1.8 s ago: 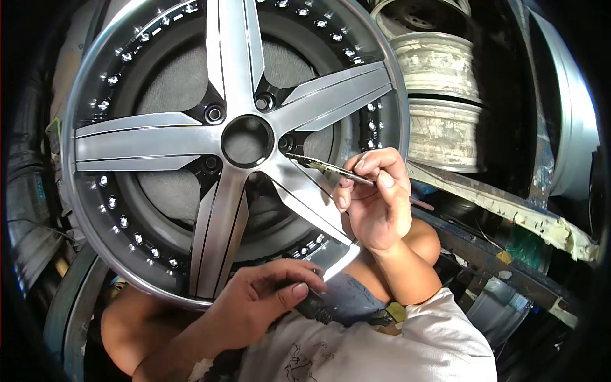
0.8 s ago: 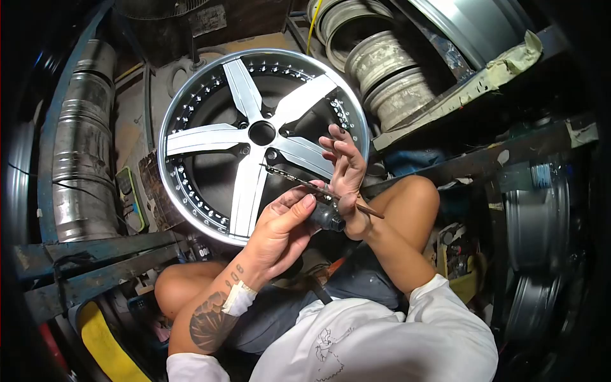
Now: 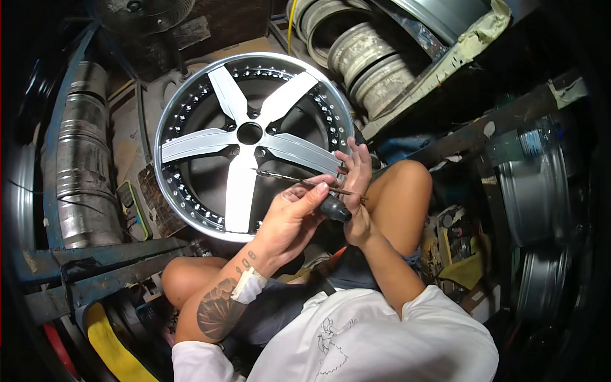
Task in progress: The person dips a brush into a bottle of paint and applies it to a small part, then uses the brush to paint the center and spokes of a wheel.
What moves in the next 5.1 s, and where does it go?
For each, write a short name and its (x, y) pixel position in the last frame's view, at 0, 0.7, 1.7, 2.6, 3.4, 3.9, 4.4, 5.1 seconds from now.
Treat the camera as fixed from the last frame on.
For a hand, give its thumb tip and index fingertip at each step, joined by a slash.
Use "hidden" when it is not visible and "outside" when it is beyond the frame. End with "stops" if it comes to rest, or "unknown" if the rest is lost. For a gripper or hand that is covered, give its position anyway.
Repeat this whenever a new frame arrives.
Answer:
thin paintbrush: (309, 184) (296, 172) (277, 164) (324, 76) (288, 113) (297, 104) (293, 87) (296, 88)
small black paint bottle: (330, 207) (315, 189) (307, 187) (304, 185) (298, 162) (294, 154) stops
left hand: (320, 185)/(329, 178) (300, 170)/(311, 167) (293, 166)/(304, 161) (295, 169)/(302, 168) (289, 151)/(299, 153) (286, 145)/(296, 146) stops
right hand: (354, 206)/(365, 144) (396, 264)/(412, 251) (324, 176)/(317, 167) (339, 63)/(347, 61) (309, 99)/(300, 103) (312, 80)/(305, 91) (290, 90)/(301, 96) (292, 95)/(299, 97)

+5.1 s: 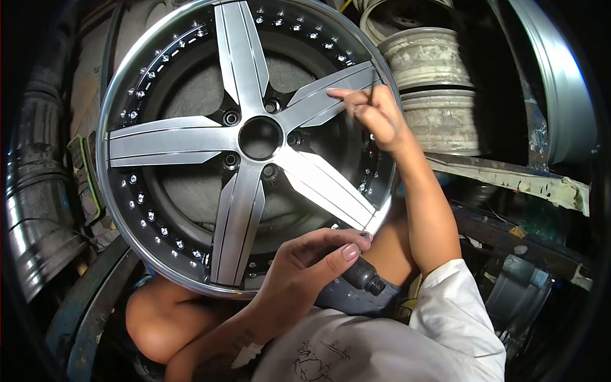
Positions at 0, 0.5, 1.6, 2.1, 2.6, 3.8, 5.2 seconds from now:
thin paintbrush: (371, 103) (350, 107) (352, 123) (349, 121) (350, 117) (348, 115) (373, 142)
small black paint bottle: (360, 274) (364, 274) (366, 292) (361, 297) (362, 298) (359, 300) (367, 299)
left hand: (350, 252)/(364, 250) (356, 250)/(370, 247) (355, 270)/(369, 261) (349, 272)/(364, 266) (351, 271)/(369, 263) (347, 273)/(364, 266) (365, 278)/(377, 270)
right hand: (363, 115)/(368, 120) (350, 125)/(356, 123) (341, 101)/(339, 115) (335, 97)/(334, 111) (335, 98)/(334, 110) (331, 99)/(332, 109) (359, 137)/(357, 134)

